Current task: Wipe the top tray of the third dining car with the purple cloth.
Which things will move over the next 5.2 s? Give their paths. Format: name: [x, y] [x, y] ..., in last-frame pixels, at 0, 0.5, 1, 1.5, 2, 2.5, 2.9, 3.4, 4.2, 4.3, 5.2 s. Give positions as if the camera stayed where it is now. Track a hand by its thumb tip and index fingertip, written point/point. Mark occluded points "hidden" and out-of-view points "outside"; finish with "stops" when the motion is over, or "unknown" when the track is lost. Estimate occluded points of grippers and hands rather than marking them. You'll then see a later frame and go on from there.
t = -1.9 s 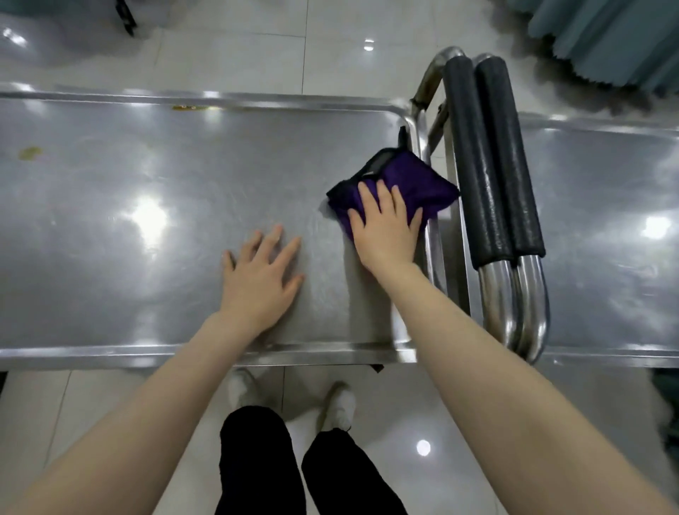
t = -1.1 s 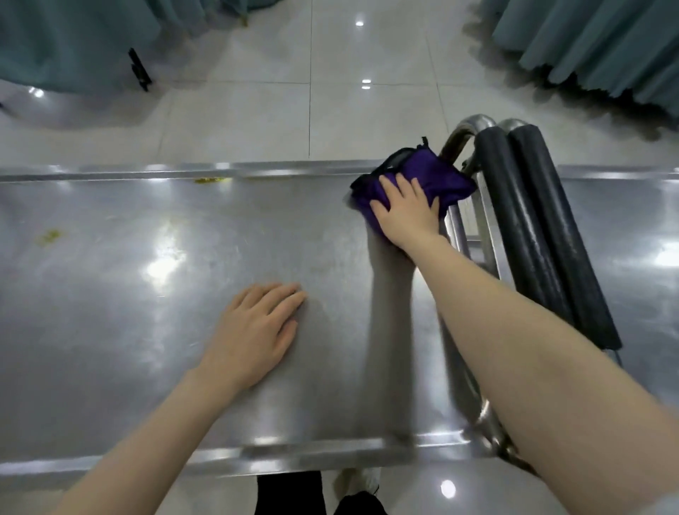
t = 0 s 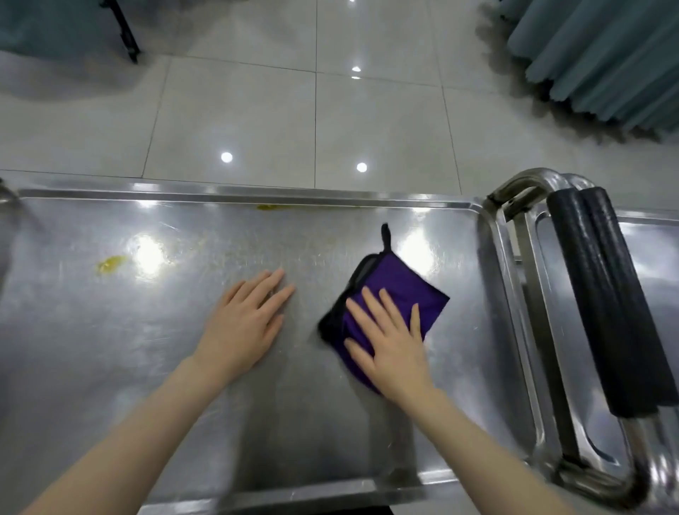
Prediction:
purple cloth: [384, 306] [346, 303] [329, 222] [310, 237] [217, 305] [108, 251] [255, 268] [95, 255] [225, 225] [301, 230] [350, 227]
left hand: [280, 314]/[286, 288] [252, 338]/[258, 301] [224, 345]/[234, 307] [164, 338]/[180, 314] [67, 360]/[103, 329] [9, 356]/[41, 314] outside outside outside outside [87, 271]/[92, 232]
right hand: [349, 343]/[351, 303] [315, 346]/[314, 306] [288, 231]/[296, 203] [269, 257]/[280, 225] [177, 353]/[184, 310] [57, 289]/[72, 250] [207, 263]/[238, 238] [61, 287]/[77, 248] [189, 236]/[209, 208] [264, 229]/[290, 209] [314, 216]/[341, 200]

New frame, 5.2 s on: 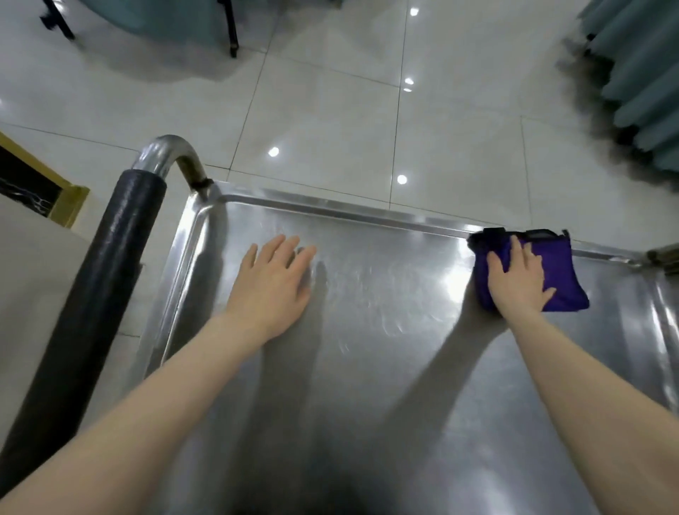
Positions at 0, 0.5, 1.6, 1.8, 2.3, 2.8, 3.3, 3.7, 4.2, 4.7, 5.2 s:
purple cloth: [528, 270] [420, 246] [668, 312] [668, 340] [547, 324] [568, 386] [651, 439] [573, 475] outside outside outside
left hand: [306, 281]/[309, 244] [328, 295]/[322, 267] [487, 344]/[473, 308] [510, 363]/[492, 324] [481, 434]/[456, 386] [453, 486]/[453, 436] [438, 514]/[432, 465] outside outside outside outside
right hand: [493, 253]/[514, 240] [391, 264]/[395, 234] [634, 321]/[638, 295] [630, 328]/[643, 308] [514, 346]/[518, 312] [522, 381]/[538, 351] [618, 436]/[627, 404] [530, 501]/[534, 451] outside outside outside/[457, 514]

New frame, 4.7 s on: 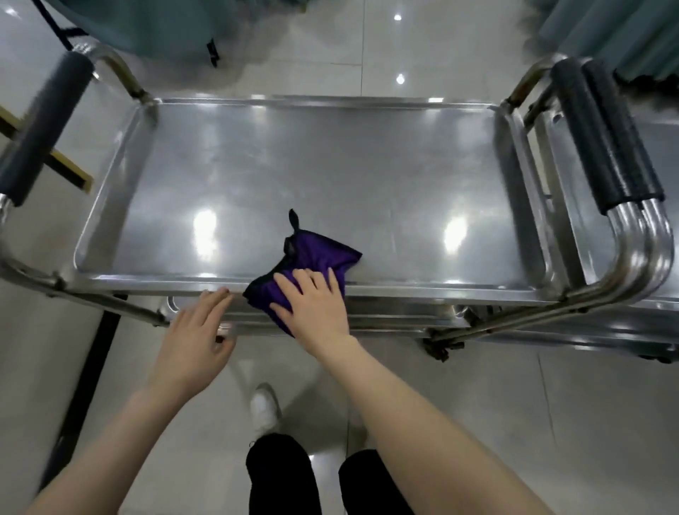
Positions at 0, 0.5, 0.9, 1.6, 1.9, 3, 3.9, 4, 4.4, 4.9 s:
purple cloth: [303, 272] [340, 276] [151, 262] [125, 240] [200, 229] [358, 193] [342, 123] [364, 118] [171, 99] [345, 115]
left hand: [234, 333]/[229, 300] [140, 321]/[152, 287] [56, 305]/[76, 300] [34, 219]/[43, 195] [67, 199]/[76, 173] [99, 118]/[105, 92] [123, 79]/[126, 59] [120, 71]/[125, 57] [97, 58]/[105, 42] [107, 63]/[116, 54]
right hand: [276, 306]/[283, 276] [308, 295]/[324, 277] [124, 296]/[133, 268] [76, 271]/[90, 242] [174, 249]/[185, 221] [335, 190]/[358, 180] [318, 129]/[337, 119] [337, 116]/[359, 111] [136, 116]/[144, 103] [314, 115]/[334, 109]

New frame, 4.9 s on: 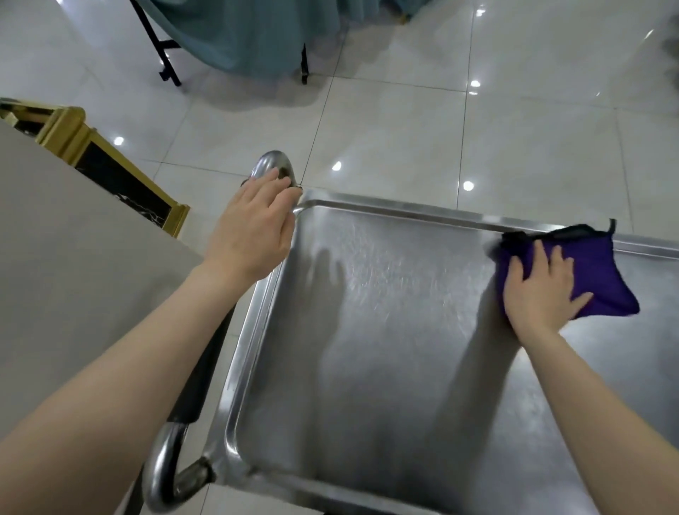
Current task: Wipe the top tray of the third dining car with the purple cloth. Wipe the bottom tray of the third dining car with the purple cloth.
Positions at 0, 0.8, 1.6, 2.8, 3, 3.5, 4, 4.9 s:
purple cloth: [568, 272] [506, 440] outside [326, 434] [322, 434] [317, 362] [304, 343] [353, 410]
left hand: [289, 211]/[296, 190] [292, 445]/[294, 396] outside/[295, 464] [289, 456]/[291, 426] [290, 443]/[291, 417] [287, 437]/[279, 414] [288, 438]/[279, 416] [313, 430]/[311, 405]
right hand: [518, 262]/[540, 248] [462, 456]/[476, 415] outside [313, 445]/[316, 424] [311, 444]/[313, 422] [306, 369]/[308, 350] [291, 348]/[293, 330] [345, 417]/[344, 395]

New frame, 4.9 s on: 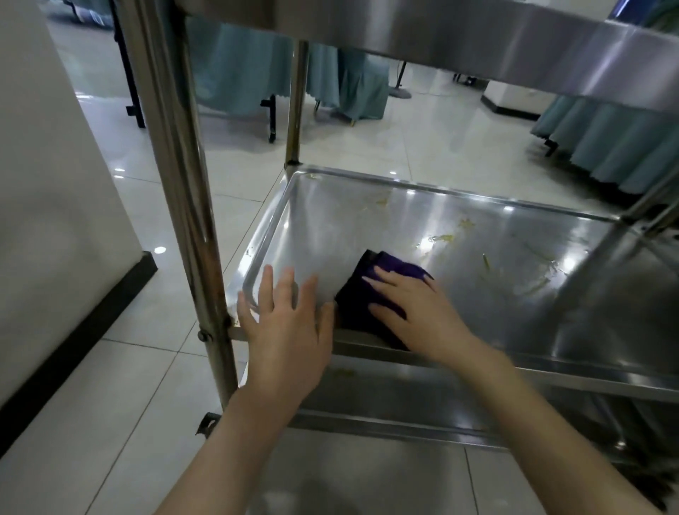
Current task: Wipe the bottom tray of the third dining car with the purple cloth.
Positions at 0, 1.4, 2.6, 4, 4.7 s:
purple cloth: [384, 292] [480, 322] [506, 256] [612, 297] [640, 294]
left hand: [323, 303]/[315, 279] [363, 288]/[364, 279] [371, 296]/[365, 287] [564, 327]/[544, 308] [622, 333]/[596, 310]
right hand: [373, 300]/[364, 276] [469, 331]/[455, 308] [490, 251]/[485, 246] [601, 298]/[586, 279] [629, 292]/[619, 275]

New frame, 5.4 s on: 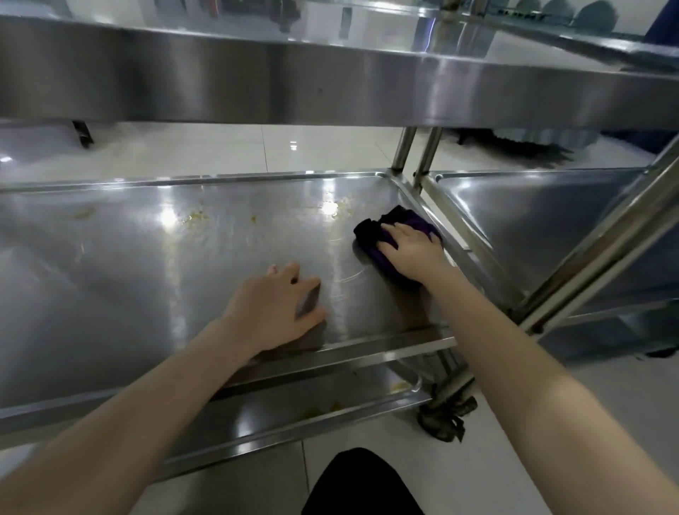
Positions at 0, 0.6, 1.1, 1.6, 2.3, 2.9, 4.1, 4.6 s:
purple cloth: [397, 240] [439, 247] [407, 254] [391, 242] [315, 245] [244, 265] [439, 305] [280, 303]
left hand: [326, 308]/[317, 280] [317, 306]/[315, 277] [258, 318]/[266, 290] [169, 315]/[179, 292] [172, 315]/[177, 292] [173, 316]/[179, 291] [143, 350]/[155, 313] outside
right hand: [381, 242]/[384, 227] [422, 238]/[427, 226] [373, 253]/[382, 234] [363, 242]/[368, 229] [289, 252]/[293, 234] [204, 283]/[210, 259] [404, 305]/[411, 282] [251, 314]/[261, 286]

